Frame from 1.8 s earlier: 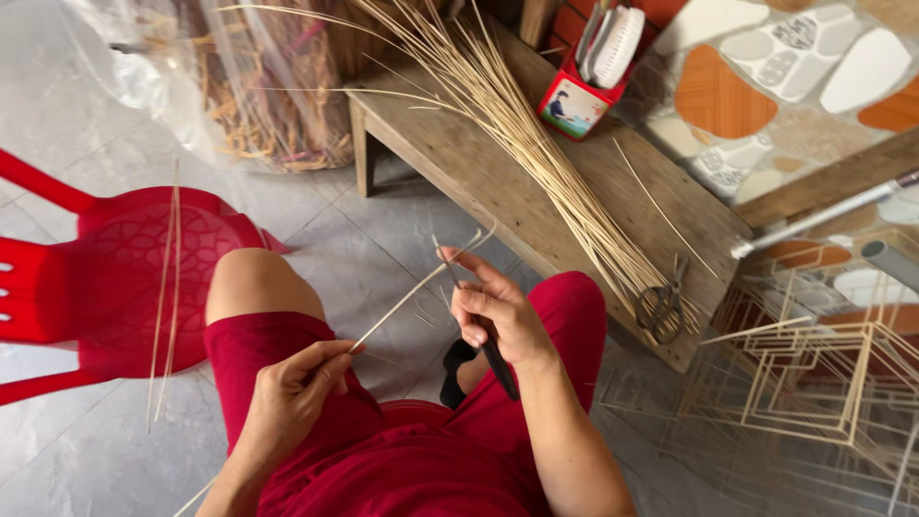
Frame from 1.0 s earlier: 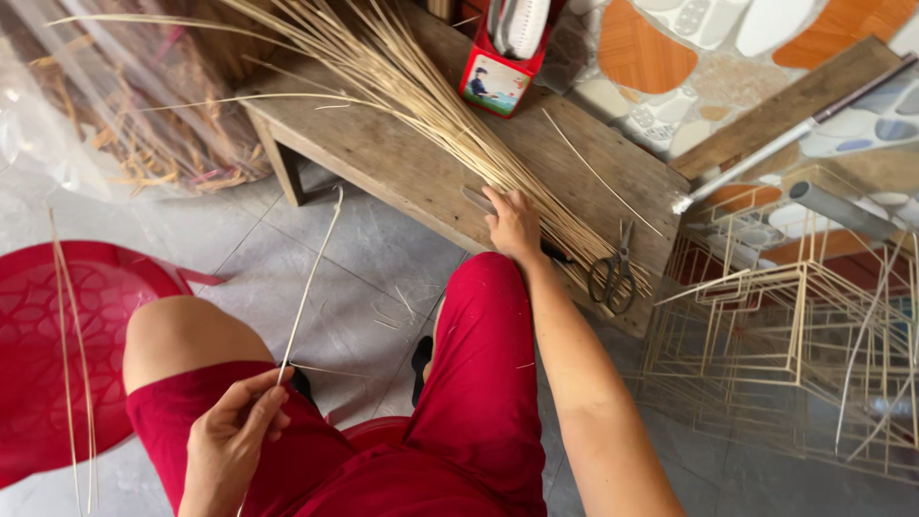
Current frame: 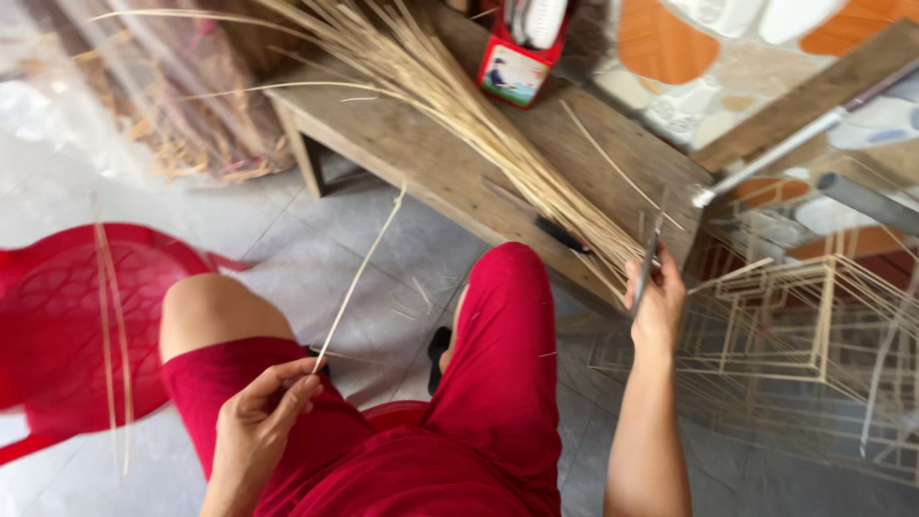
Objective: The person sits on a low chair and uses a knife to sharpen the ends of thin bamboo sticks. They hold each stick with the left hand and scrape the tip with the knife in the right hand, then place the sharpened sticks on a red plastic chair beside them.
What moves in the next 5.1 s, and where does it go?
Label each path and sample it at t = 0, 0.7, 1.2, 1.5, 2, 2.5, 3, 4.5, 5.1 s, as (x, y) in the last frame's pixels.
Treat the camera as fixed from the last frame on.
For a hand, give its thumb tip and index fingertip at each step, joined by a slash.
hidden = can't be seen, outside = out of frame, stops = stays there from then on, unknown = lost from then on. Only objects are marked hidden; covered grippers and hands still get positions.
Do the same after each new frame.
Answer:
black-handled knife: (537, 218) (537, 218) (537, 218) (537, 218) (534, 219) (552, 216) (414, 340) (437, 328) (371, 402)
dark metal scissors: (648, 264) (414, 325) (557, 232) (633, 250) (614, 269) stops
thin bamboo stick: (317, 365) (311, 387) (291, 392) (291, 389) (301, 378) (303, 379) (326, 384) (283, 451) (311, 412)
left hand: (306, 383)/(313, 365) (301, 408)/(308, 388) (283, 400)/(292, 388) (290, 391)/(296, 376) (295, 379)/(311, 365) (302, 376)/(320, 365) (333, 368)/(346, 358) (300, 444)/(310, 420) (316, 402)/(336, 389)
right hand: (631, 265)/(649, 242) (449, 323)/(422, 316) (555, 245)/(553, 230) (627, 252)/(656, 235) (564, 237)/(558, 216) (563, 233)/(570, 211) (416, 352)/(399, 324) (425, 301)/(402, 291) (351, 391)/(323, 351)

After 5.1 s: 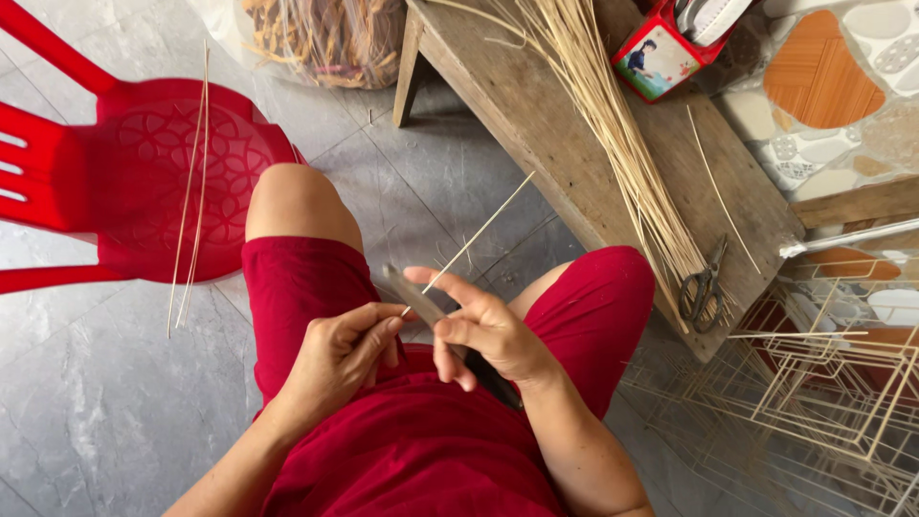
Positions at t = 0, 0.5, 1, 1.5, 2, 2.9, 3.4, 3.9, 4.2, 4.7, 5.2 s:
black-handled knife: (452, 337) (474, 312) (569, 258) (503, 298) (496, 301) (542, 278) (461, 349) (491, 312) (459, 352) (511, 300) (519, 281)
thin bamboo stick: (385, 330) (383, 339) (356, 345) (378, 328) (378, 326) (380, 326) (411, 322) (406, 353) (401, 342) (367, 365) (362, 365)
left hand: (394, 321)/(411, 316) (395, 338)/(410, 326) (358, 350)/(373, 338) (383, 328)/(399, 314) (386, 326)/(399, 309) (390, 323)/(406, 311) (420, 325)/(428, 308) (417, 348)/(429, 330) (408, 344)/(419, 326) (389, 360)/(401, 341) (382, 362)/(392, 342)
right hand: (444, 320)/(416, 275) (461, 291)/(433, 286) (562, 226)/(540, 210) (493, 274)/(499, 211) (488, 271)/(499, 220) (544, 252)/(564, 201) (442, 329)/(432, 303) (475, 300)/(460, 292) (443, 338)/(431, 310) (496, 278)/(477, 274) (512, 249)/(500, 246)

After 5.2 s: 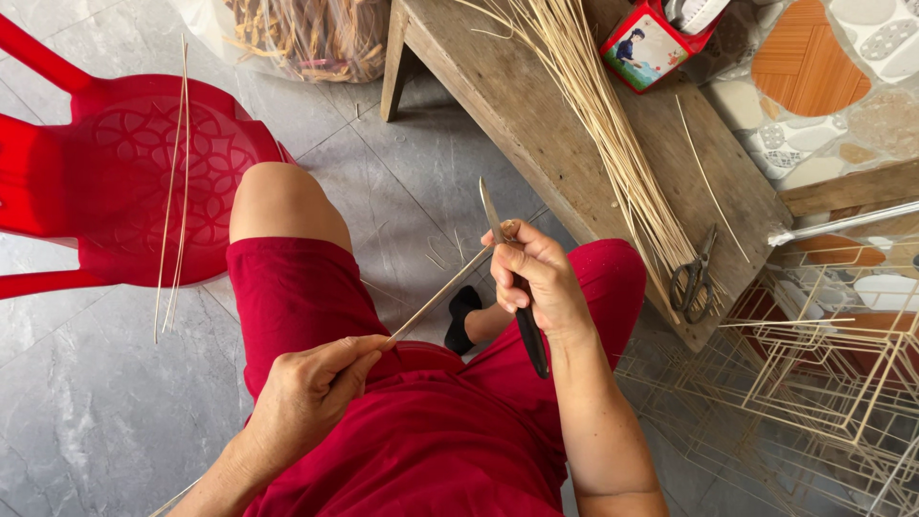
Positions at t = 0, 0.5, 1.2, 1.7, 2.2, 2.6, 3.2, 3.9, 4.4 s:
black-handled knife: (513, 279) (522, 272) (463, 376) (500, 300) (502, 305) (457, 325) (521, 285) (462, 319) (501, 297)
thin bamboo stick: (356, 365) (342, 339) (323, 157) (481, 232) (569, 200) (497, 242) (457, 282) (427, 312) (418, 324)
left hand: (377, 362)/(386, 342) (342, 340)/(355, 322) (326, 168)/(326, 143) (445, 282)/(457, 270) (404, 296)/(415, 288) (408, 316)/(418, 303) (369, 353)/(383, 324) (395, 344)/(408, 324) (373, 359)/(388, 338)
right hand: (505, 247)/(493, 244) (516, 238)/(500, 200) (458, 370)/(417, 330) (502, 273)/(488, 222) (495, 283)/(481, 234) (440, 307)/(428, 285) (515, 260)/(500, 244) (446, 305)/(435, 305) (487, 273)/(473, 277)

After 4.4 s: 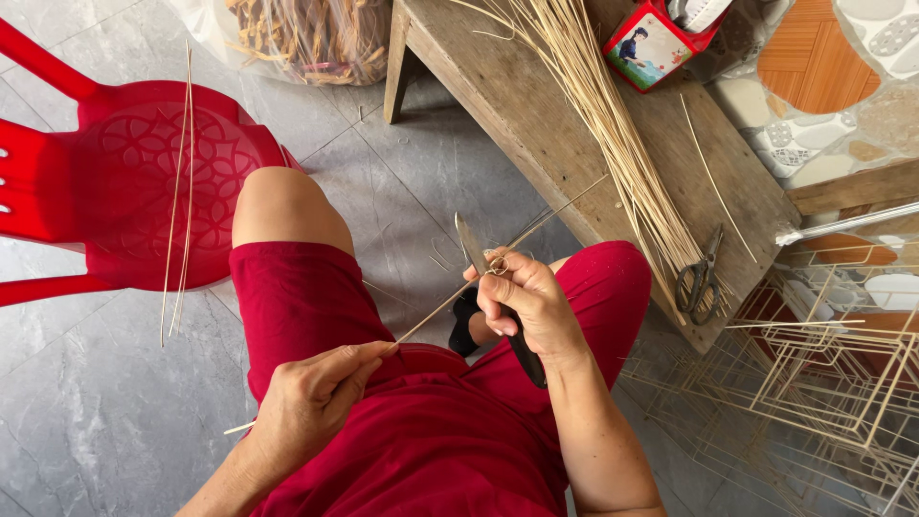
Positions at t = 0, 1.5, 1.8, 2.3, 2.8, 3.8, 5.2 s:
black-handled knife: (500, 299) (536, 269) (518, 275) (466, 316) (483, 294) (476, 298) (513, 281)
thin bamboo stick: (416, 327) (359, 346) (348, 329) (400, 315) (391, 327) (373, 330) (363, 317)
left hand: (372, 363)/(386, 341) (344, 359)/(357, 345) (339, 338)/(358, 327) (392, 316)/(420, 317) (381, 333)/(395, 338) (364, 335)/(383, 331) (353, 333)/(365, 312)
right hand: (485, 275)/(472, 279) (534, 227)/(519, 228) (510, 238)/(500, 203) (450, 301)/(427, 257) (464, 272)/(446, 267) (459, 279)/(438, 260) (502, 253)/(484, 214)

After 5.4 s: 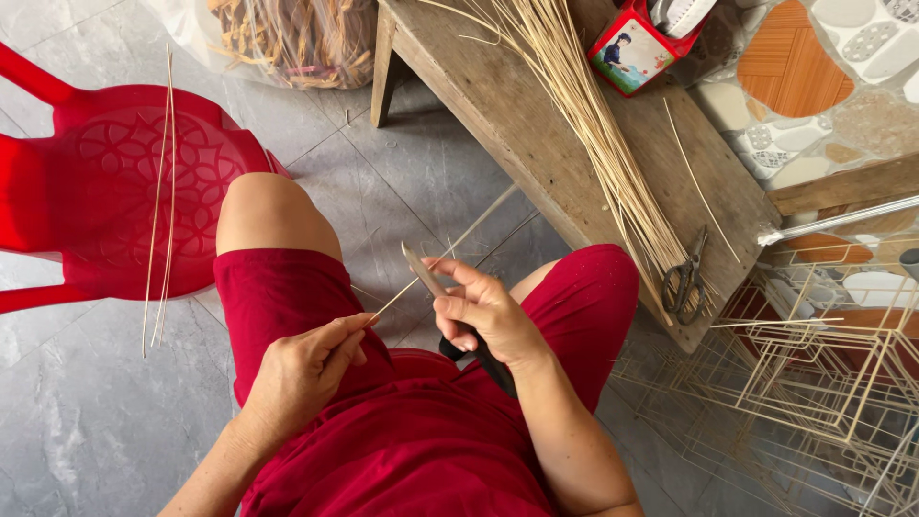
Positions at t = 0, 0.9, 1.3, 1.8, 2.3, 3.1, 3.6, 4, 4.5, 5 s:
black-handled knife: (458, 317) (471, 300) (540, 267) (458, 317) (489, 287) (448, 316) (476, 288) (533, 252) (542, 254) (522, 262)
thin bamboo stick: (368, 322) (387, 315) (352, 322) (453, 244) (428, 278) (426, 266) (418, 279) (398, 304) (354, 276) (170, 244)
left hand: (359, 336)/(368, 312) (366, 340)/(375, 324) (335, 342)/(351, 331) (378, 323)/(391, 316) (363, 337)/(381, 333) (372, 329)/(398, 334) (348, 349)/(366, 344) (323, 365)/(342, 360) (315, 347)/(333, 343) (166, 249)/(170, 241)
right hand: (444, 296)/(425, 261) (454, 279)/(437, 265) (536, 230)/(520, 198) (442, 299)/(421, 267) (473, 263)/(455, 248) (428, 303)/(407, 269) (459, 262)/(440, 247) (524, 221)/(511, 202) (536, 221)/(533, 186) (508, 225)/(500, 207)

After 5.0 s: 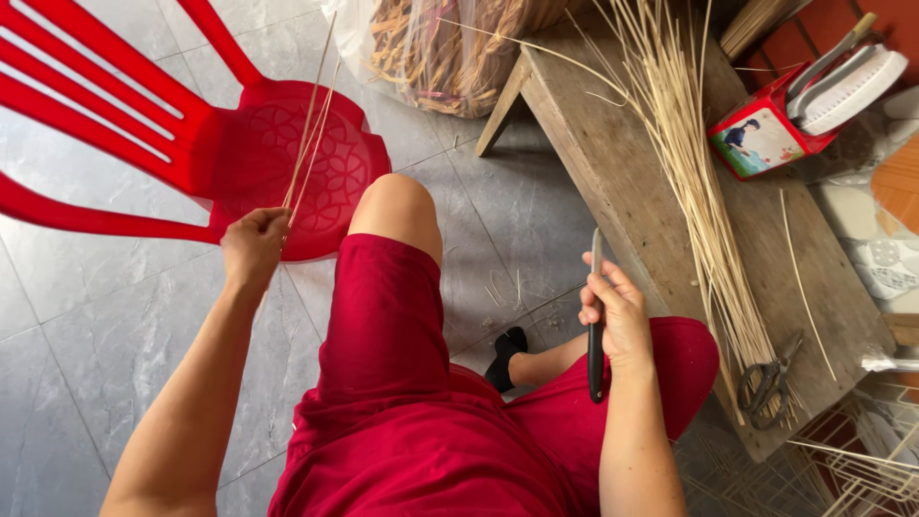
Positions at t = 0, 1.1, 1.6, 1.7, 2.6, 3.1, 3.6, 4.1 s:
black-handled knife: (596, 314) (638, 298) (707, 226) (699, 225) (683, 216) (710, 228) (734, 224) (737, 227)
thin bamboo stick: (292, 215) (349, 176) hidden hidden hidden hidden hidden hidden
left hand: (283, 219)/(286, 213) (475, 224)/(484, 213) (487, 235)/(497, 230) (488, 234)/(497, 230) (483, 235)/(491, 232) stops
right hand: (592, 276)/(587, 256) (658, 249)/(647, 243) (695, 215)/(702, 212) (689, 214)/(698, 213) (669, 205)/(669, 211) (705, 215)/(713, 218) (725, 213)/(728, 217) (722, 211)/(730, 213)

